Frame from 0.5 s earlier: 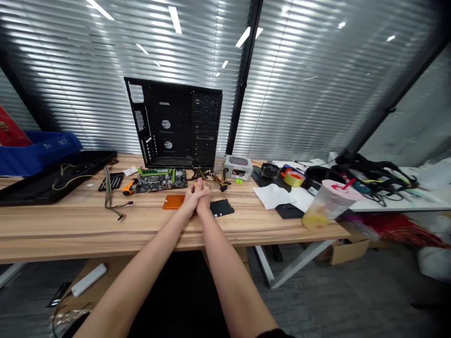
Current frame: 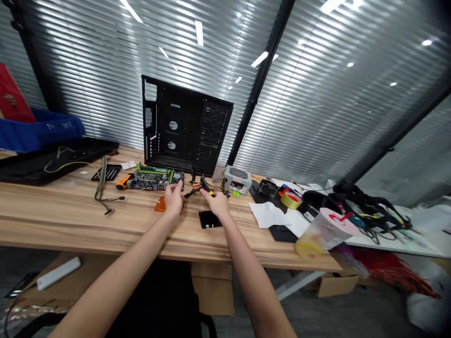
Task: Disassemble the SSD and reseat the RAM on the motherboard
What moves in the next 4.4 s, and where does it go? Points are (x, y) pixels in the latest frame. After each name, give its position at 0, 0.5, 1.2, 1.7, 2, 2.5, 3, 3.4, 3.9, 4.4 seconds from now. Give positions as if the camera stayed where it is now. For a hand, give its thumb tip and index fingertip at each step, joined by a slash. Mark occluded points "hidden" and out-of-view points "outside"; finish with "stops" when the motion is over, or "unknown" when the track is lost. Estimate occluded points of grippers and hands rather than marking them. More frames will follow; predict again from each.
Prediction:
yellow and black pliers: (209, 190) (206, 197) (211, 197) (215, 194) stops
power supply cable bundle: (206, 191) (198, 193) (197, 191) (199, 194) (203, 195) stops
right hand: (201, 190)/(207, 200) (205, 202)/(208, 200) (209, 202)/(213, 201) (218, 196)/(220, 192) (223, 192)/(224, 187) (225, 193)/(225, 187) (226, 193)/(224, 186) (225, 191)/(222, 180) (221, 191)/(222, 189) (220, 190)/(222, 191)

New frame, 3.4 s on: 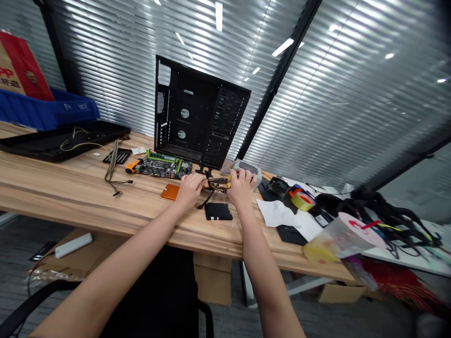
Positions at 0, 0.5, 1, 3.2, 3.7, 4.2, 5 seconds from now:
yellow and black pliers: (225, 182) (225, 184) (224, 185) hidden (227, 186) (227, 187) (243, 184)
left hand: (205, 181)/(208, 182) (204, 181)/(206, 181) (204, 181)/(207, 180) (251, 199)/(248, 187) (204, 179)/(205, 181) (214, 183)/(215, 185) (208, 176)/(207, 182)
right hand: (233, 184)/(231, 173) (229, 183)/(230, 181) (228, 183)/(229, 183) unknown

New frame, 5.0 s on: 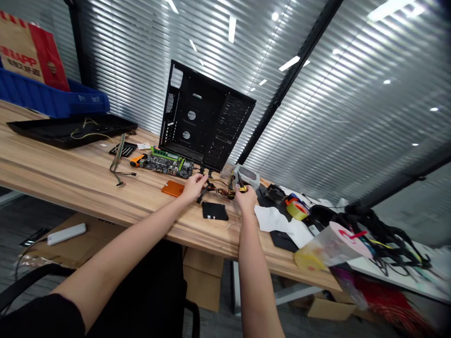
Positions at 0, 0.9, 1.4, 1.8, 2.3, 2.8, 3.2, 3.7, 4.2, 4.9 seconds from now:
left hand: (208, 176)/(207, 182) (205, 173)/(205, 183) (204, 173)/(203, 182) (201, 174)/(203, 179) (204, 177)/(206, 178) (205, 180)/(207, 182) (208, 179)/(207, 183) (207, 177)/(205, 183) (201, 174)/(199, 175) (206, 184)/(206, 179)

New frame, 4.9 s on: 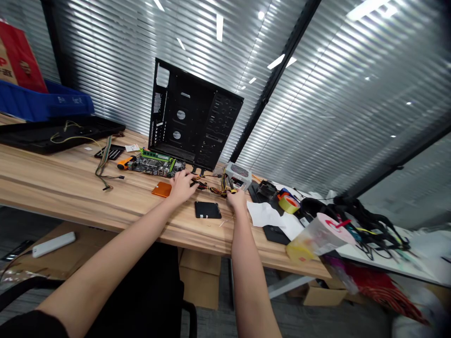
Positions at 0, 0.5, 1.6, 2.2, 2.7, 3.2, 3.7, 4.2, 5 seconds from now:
yellow and black pliers: (231, 191) (232, 191) (233, 191) (209, 192) (213, 190) (233, 184) (244, 184) (247, 185) (241, 185)
power supply cable bundle: (209, 188) (209, 188) (208, 189) (199, 193) (206, 193) (206, 193) (206, 193) (206, 193) (217, 188)
left hand: (198, 184)/(197, 179) (195, 186)/(194, 179) (197, 185)/(196, 177) (195, 175)/(197, 176) (191, 183)/(194, 172) (192, 179)/(194, 171) (188, 178)/(190, 169) (185, 178)/(188, 170) (211, 193)/(214, 194)
right hand: (228, 192)/(231, 192) (229, 192)/(233, 192) (232, 192)/(236, 190) (210, 195)/(205, 184) (212, 192)/(210, 188) (227, 178)/(226, 182) (238, 177)/(238, 181) (242, 178)/(241, 181) (234, 177)/(234, 181)

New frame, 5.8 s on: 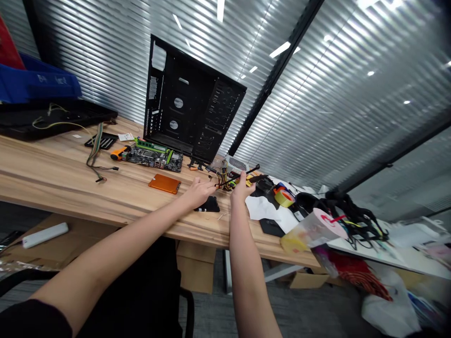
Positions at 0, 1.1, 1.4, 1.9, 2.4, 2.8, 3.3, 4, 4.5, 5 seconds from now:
yellow and black pliers: (249, 181) (251, 183) (240, 193) (238, 193) hidden hidden hidden (242, 200) stops
power supply cable bundle: (226, 182) (229, 182) (219, 179) (219, 164) (220, 159) (217, 162) (222, 149) (221, 167) (220, 158) (224, 163)
left hand: (208, 191)/(213, 194) (215, 189)/(214, 191) (214, 184)/(211, 184) (208, 174)/(209, 176) (204, 172)/(207, 175) (201, 173)/(203, 176) (214, 172)/(212, 176) (223, 179)/(221, 183) (227, 172)/(221, 183) (230, 174)/(227, 183)
right hand: (246, 171)/(247, 176) (243, 172)/(244, 177) (223, 196)/(230, 192) (227, 195)/(235, 198) (232, 201)/(238, 201) (228, 192)/(228, 193) (223, 175)/(225, 180) (222, 190)/(222, 189) (227, 178)/(227, 177) (229, 181)/(227, 177)

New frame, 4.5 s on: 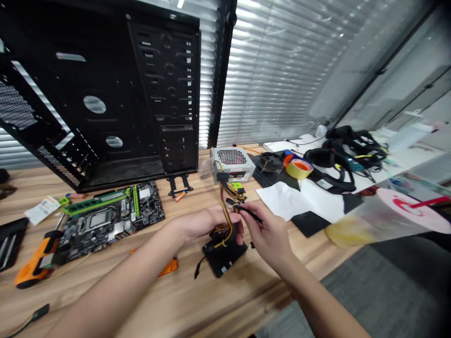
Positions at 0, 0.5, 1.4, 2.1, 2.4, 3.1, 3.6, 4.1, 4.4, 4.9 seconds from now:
power supply cable bundle: (230, 219) (240, 220) (241, 221) (241, 224) stops
left hand: (246, 218)/(244, 237) (252, 216)/(248, 225) (251, 216)/(248, 225) (252, 231)/(251, 227) (252, 235)/(248, 232) (245, 236)/(251, 233) (254, 234)/(249, 240) (246, 221)/(245, 234) (243, 217)/(243, 231) (248, 222)/(248, 232)
right hand: (244, 213)/(240, 208) (249, 218)/(242, 209) (254, 225)/(245, 220) (243, 219)/(251, 228) (242, 225)/(246, 236) (244, 216)/(245, 224) (241, 216)/(244, 230) (241, 216)/(241, 234) (241, 225)/(245, 234) (247, 226)/(244, 226)

